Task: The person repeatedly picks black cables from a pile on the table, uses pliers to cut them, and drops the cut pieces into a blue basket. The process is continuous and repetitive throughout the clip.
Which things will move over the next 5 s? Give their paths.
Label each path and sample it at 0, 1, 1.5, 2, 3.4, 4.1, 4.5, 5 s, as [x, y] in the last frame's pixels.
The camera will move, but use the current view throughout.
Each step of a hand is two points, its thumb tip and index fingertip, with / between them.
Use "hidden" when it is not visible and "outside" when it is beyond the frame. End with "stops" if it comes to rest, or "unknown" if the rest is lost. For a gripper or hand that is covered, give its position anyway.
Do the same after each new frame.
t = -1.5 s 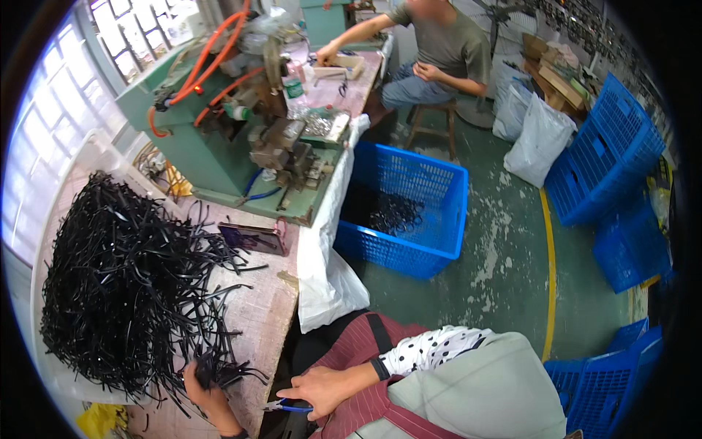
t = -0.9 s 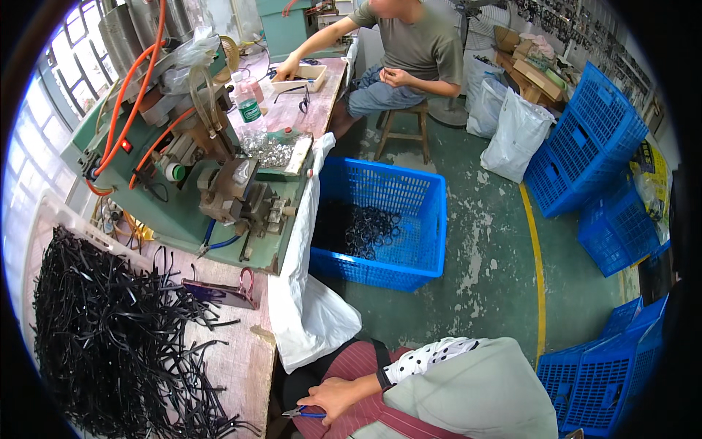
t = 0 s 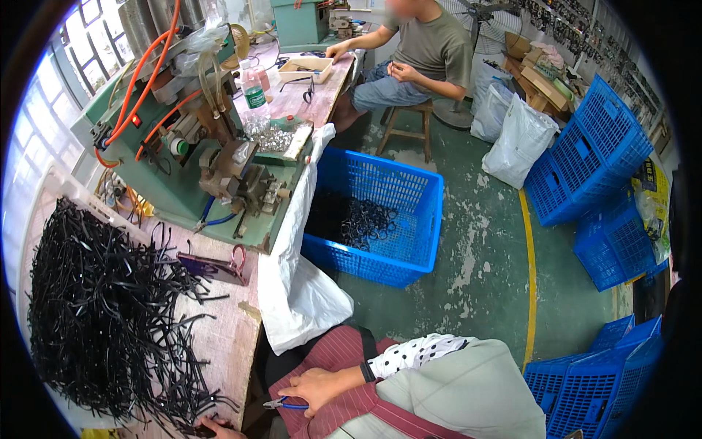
blue-handled cutting pliers: [283, 404] [293, 423] [293, 420] [294, 420] [293, 419] stops
right hand: [313, 415]/[279, 390] [323, 431]/[288, 409] [321, 428]/[287, 406] [322, 428]/[289, 408] [320, 428]/[287, 407] [315, 428]/[280, 407] stops

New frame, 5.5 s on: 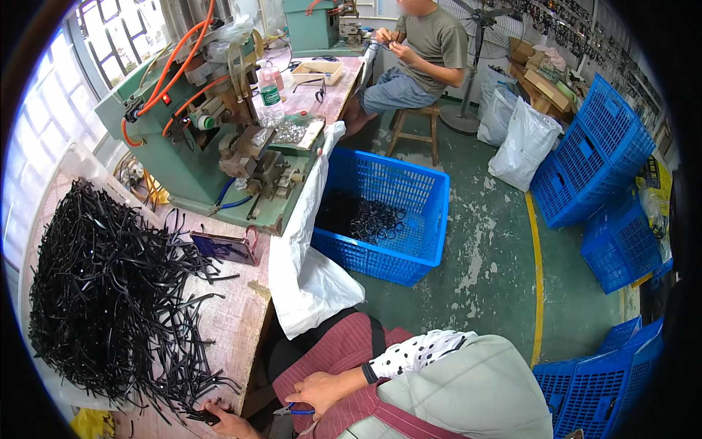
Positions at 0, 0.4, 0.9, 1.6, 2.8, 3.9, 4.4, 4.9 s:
blue-handled cutting pliers: [293, 412] [292, 408] [293, 408] [294, 408] [291, 408] [310, 399] [319, 407] [300, 400]
bunch of black plastic strips: [203, 416] [203, 417] [204, 417] [204, 417] [203, 416] outside outside [202, 399]
left hand: [203, 401]/[207, 398] [204, 403]/[206, 398] [205, 403]/[208, 398] [206, 403]/[209, 399] [204, 400]/[206, 396] outside outside [185, 390]/[205, 384]

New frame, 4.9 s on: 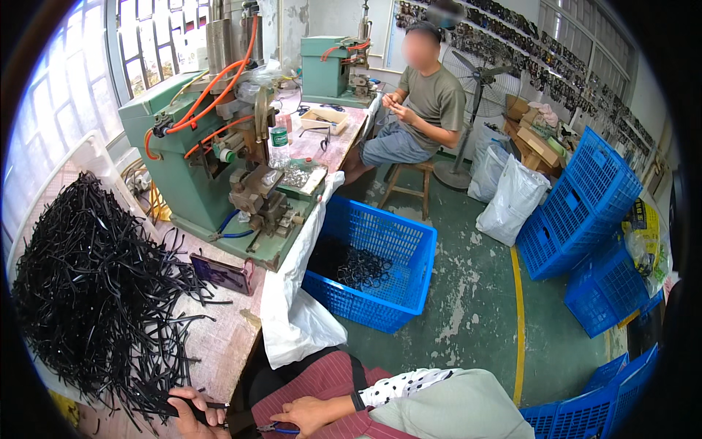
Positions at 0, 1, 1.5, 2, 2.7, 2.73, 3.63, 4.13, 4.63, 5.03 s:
blue-handled cutting pliers: [278, 428] [249, 408] [250, 422] [250, 417] [257, 410] [257, 410] [267, 411] [266, 414] [267, 420] [255, 398]
bunch of black plastic strips: [186, 409] [190, 413] [187, 417] outside [165, 426] [166, 421] [162, 415] [192, 418] [177, 397] [174, 412]
left hand: [170, 398]/[191, 395] [171, 401]/[191, 403] [171, 405]/[192, 411] [195, 438]/[200, 426] [168, 415]/[180, 419] [175, 411]/[180, 413] [168, 404]/[174, 405] [201, 415]/[204, 419] [188, 404]/[184, 406] [181, 406]/[180, 406]
right hand: outside/[270, 417] [278, 421]/[236, 394] [282, 424]/[235, 408] [284, 434]/[240, 406] [282, 429]/[249, 399] [283, 429]/[249, 399] [287, 431]/[256, 399] [290, 433]/[259, 404] [289, 436]/[260, 406] [264, 419]/[250, 394]

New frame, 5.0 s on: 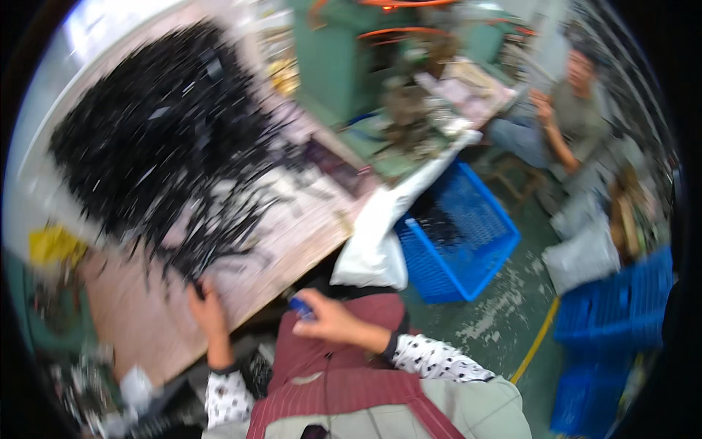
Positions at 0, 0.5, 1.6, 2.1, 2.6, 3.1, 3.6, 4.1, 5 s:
blue-handled cutting pliers: [299, 306] [281, 322] [278, 328] [284, 320] [311, 321] [296, 314] [304, 320] [286, 325] [292, 323]
bunch of black plastic strips: [197, 285] [209, 296] [215, 337] [205, 312] [178, 258] [176, 246] [211, 283] [224, 294] [222, 319]
left hand: [208, 282]/[206, 281] [208, 283]/[224, 292] [229, 327]/[233, 315] [211, 299]/[218, 293] [205, 239]/[199, 231] [191, 241]/[185, 234] [221, 277]/[225, 279] [224, 283]/[241, 294] [241, 310]/[248, 306]
right hand: [296, 332]/[294, 300] [297, 346]/[269, 307] [294, 356]/[267, 312] [295, 347]/[275, 304] [306, 343]/[302, 311] [298, 338]/[288, 295] [304, 339]/[286, 295] [303, 336]/[264, 316] [305, 343]/[275, 306]

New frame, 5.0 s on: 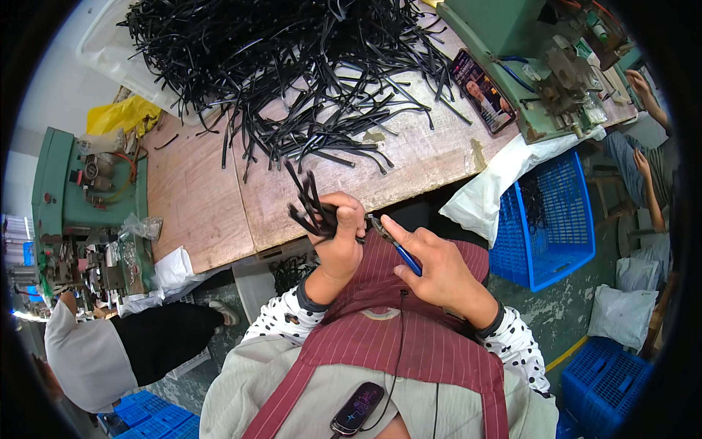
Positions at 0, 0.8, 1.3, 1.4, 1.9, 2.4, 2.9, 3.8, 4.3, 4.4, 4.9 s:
blue-handled cutting pliers: [396, 244] [405, 248] [405, 238] [401, 240] [416, 254] [385, 253] [386, 253] [380, 257] [401, 261] stops
bunch of black plastic strips: [320, 216] [315, 140] [297, 87] [296, 75] [313, 183] [319, 191] [297, 234] [281, 299] hidden hidden hidden
left hand: [352, 212]/[356, 209] [316, 154]/[312, 136] [292, 93]/[290, 89] [291, 90]/[281, 82] [325, 171]/[331, 178] [317, 179]/[339, 200] [323, 236]/[335, 223] [268, 301]/[268, 284] [302, 109]/[293, 114] [289, 103]/[285, 108] [176, 195]/[166, 189]
right hand: [398, 272]/[385, 218] [394, 270]/[395, 220] [400, 265]/[403, 212] [397, 267]/[400, 213] [407, 269]/[404, 221] [398, 268]/[368, 234] [388, 280]/[372, 227] [380, 281]/[369, 229] [396, 285]/[392, 233] [399, 282]/[395, 229] [397, 285]/[390, 236]

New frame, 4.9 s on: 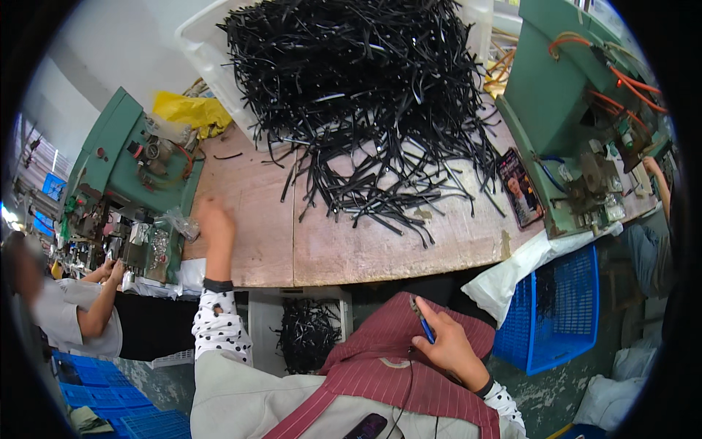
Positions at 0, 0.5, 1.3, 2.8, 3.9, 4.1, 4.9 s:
blue-handled cutting pliers: [424, 322] [419, 314] [418, 247] [421, 246] [419, 246] [416, 246] [410, 247]
handful of black plastic strips: hidden hidden [411, 45] [378, 154] [381, 126] [376, 134] [378, 181]
left hand: [230, 206]/[222, 196] [334, 153]/[327, 134] [430, 74]/[430, 56] [362, 171]/[383, 164] [380, 142]/[362, 126] [375, 143]/[373, 133] [380, 182]/[385, 171]
right hand: [413, 342]/[419, 299] [411, 330]/[418, 287] [409, 270]/[403, 236] [423, 259]/[409, 233] [419, 261]/[406, 238] stops

